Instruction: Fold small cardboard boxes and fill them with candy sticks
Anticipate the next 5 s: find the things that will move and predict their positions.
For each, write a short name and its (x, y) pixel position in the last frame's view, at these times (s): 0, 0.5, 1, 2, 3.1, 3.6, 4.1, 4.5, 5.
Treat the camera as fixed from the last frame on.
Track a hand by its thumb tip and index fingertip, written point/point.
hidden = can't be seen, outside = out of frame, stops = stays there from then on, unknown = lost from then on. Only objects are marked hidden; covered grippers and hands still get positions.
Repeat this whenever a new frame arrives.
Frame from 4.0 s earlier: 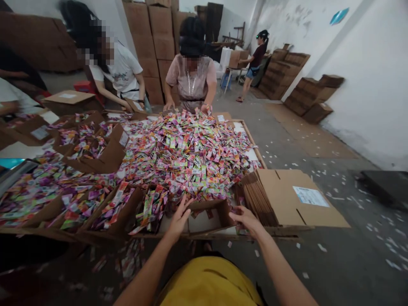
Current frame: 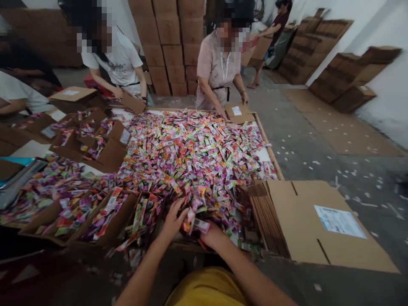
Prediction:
small cardboard box: (199, 226) (198, 225) (201, 221) (197, 243) (186, 229) (145, 236) (107, 229) (87, 227) (54, 216)
small cardboard box: (110, 218) (110, 218) (110, 218) (110, 218) (141, 213) (125, 220) (96, 211) (89, 211) (84, 206)
small cardboard box: (67, 216) (67, 216) (67, 216) (67, 216) (67, 216) (67, 216) (67, 216) (67, 216) (23, 199)
left hand: (186, 209)/(186, 199) (175, 220)/(180, 217) (181, 216)/(184, 207) (177, 223)/(182, 218) (138, 237)/(135, 236) (127, 246)/(116, 237) (81, 233)/(70, 226) (64, 229)/(55, 222) (25, 214)/(9, 214)

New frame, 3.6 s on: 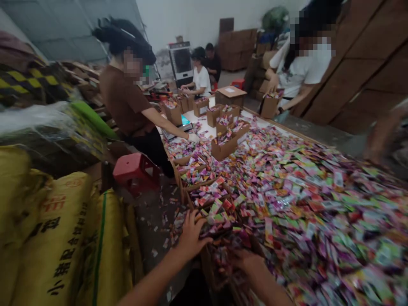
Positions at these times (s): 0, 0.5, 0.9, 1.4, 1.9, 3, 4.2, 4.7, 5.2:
small cardboard box: (231, 255) (210, 212) (204, 199) (197, 175) hidden (207, 210) (212, 213) (197, 181) (199, 183)
small cardboard box: (215, 212) (202, 183) (197, 178) (195, 168) (189, 154) (196, 179) (196, 178) (186, 159) (183, 165)
small cardboard box: (205, 192) (205, 192) (205, 192) (186, 151) (188, 153) (189, 155) (191, 156) (177, 150) (173, 145)
left hand: (210, 239)/(207, 221) (194, 195)/(192, 183) (188, 181)/(186, 172) (181, 156)/(177, 150) (183, 163)/(181, 152) (182, 155)/(178, 148) (180, 158)/(178, 154) (166, 146)/(168, 148) (183, 175)/(186, 176)
right hand: (241, 269)/(225, 261) (223, 221)/(209, 218) (212, 211)/(202, 203) (216, 162)/(215, 160) (192, 147)/(192, 141) (232, 169)/(233, 169) (216, 204)/(218, 201) (210, 172)/(212, 174) (199, 160)/(196, 155)

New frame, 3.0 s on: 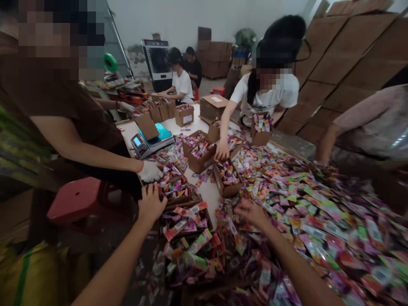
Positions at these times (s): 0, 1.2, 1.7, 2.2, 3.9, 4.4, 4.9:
small cardboard box: (210, 296) (217, 300) (189, 235) (192, 240) stops
small cardboard box: (188, 238) (188, 238) (171, 202) (168, 203) (166, 205) stops
small cardboard box: (175, 191) (179, 192) (156, 182) (151, 176) stops
left hand: (165, 195)/(158, 183) (161, 200)/(159, 191) (138, 178)/(142, 181) (167, 221)/(171, 218) unknown
right hand: (237, 212)/(237, 208) (225, 286)/(224, 271) (210, 225)/(209, 220) (187, 191)/(183, 183) unknown

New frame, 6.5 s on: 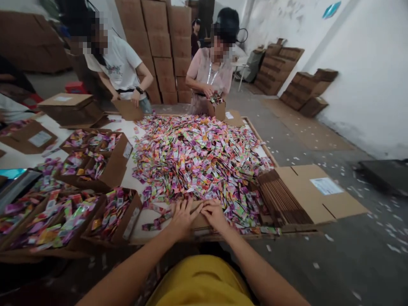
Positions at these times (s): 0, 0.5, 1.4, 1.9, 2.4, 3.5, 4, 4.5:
small cardboard box: (196, 216) (180, 212) (201, 202) (197, 200) (203, 202) (214, 211) (135, 221) (132, 216)
left hand: (195, 234)/(201, 203) (172, 214)/(166, 216) (197, 204)/(193, 201) (187, 190)/(179, 180) (189, 196)/(179, 187) unknown

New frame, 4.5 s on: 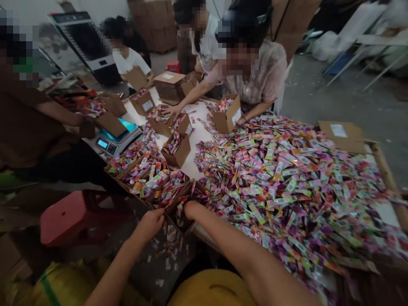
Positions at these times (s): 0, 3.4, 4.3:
small cardboard box: (189, 206) (198, 230) (198, 230)
small cardboard box: hidden (296, 297) (281, 285)
left hand: (161, 216)/(165, 220) (256, 262)/(250, 232) (261, 276)/(255, 252)

